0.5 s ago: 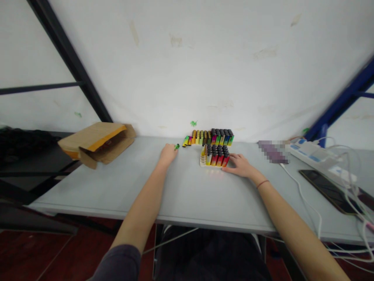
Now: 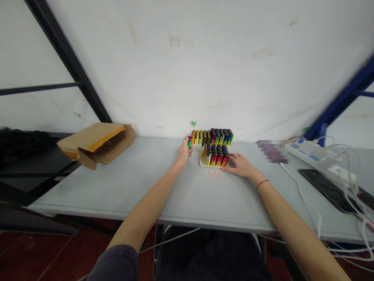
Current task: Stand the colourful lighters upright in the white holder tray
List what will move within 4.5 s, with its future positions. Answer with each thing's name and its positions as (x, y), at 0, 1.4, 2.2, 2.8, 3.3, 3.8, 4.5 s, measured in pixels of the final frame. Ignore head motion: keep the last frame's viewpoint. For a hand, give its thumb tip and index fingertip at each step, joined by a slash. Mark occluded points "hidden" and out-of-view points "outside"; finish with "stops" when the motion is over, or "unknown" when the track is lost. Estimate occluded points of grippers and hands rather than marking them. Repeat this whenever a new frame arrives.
green and yellow lighter: hidden (188, 147) (202, 150) stops

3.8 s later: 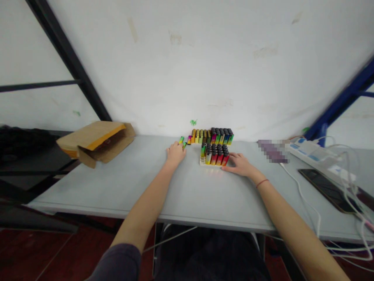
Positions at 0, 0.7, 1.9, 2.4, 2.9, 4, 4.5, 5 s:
green and yellow lighter: (185, 145) (186, 146) (188, 147) (188, 146) (199, 144) (203, 153) stops
left hand: (184, 149)/(184, 148) (188, 139)/(189, 144) (185, 139)/(189, 149) (186, 140)/(190, 148) (202, 146)/(201, 145) (184, 145)/(186, 139) (184, 149)/(180, 150) (193, 144)/(190, 145)

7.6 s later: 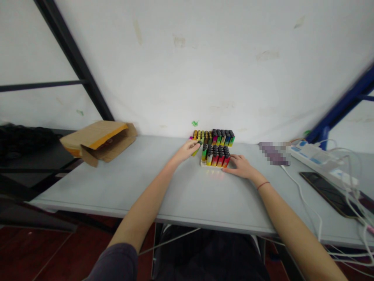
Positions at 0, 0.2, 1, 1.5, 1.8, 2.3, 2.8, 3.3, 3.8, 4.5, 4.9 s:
green and yellow lighter: (197, 147) (202, 154) stops
purple and yellow lighter: (191, 138) (191, 138) (191, 138) (187, 146) (185, 148) (190, 142) (187, 147) (192, 150) (191, 149) (191, 149) (196, 146)
left hand: (201, 144)/(199, 146) (202, 153)/(202, 149) (190, 147)/(190, 143) (190, 150)/(187, 152) (187, 150)/(183, 151) (191, 142)/(191, 144) (184, 136)/(189, 148) (190, 140)/(192, 151) (189, 143)/(191, 150) (190, 142)/(192, 150) (203, 145)/(199, 147)

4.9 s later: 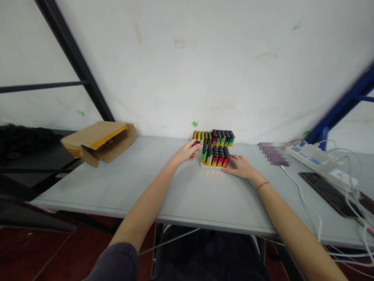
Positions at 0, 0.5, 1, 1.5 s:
purple and yellow lighter: (196, 146) (200, 157) (203, 158) (204, 159)
left hand: (203, 146)/(199, 147) (203, 160)/(203, 154) (205, 162)/(205, 156) (206, 161)/(204, 155)

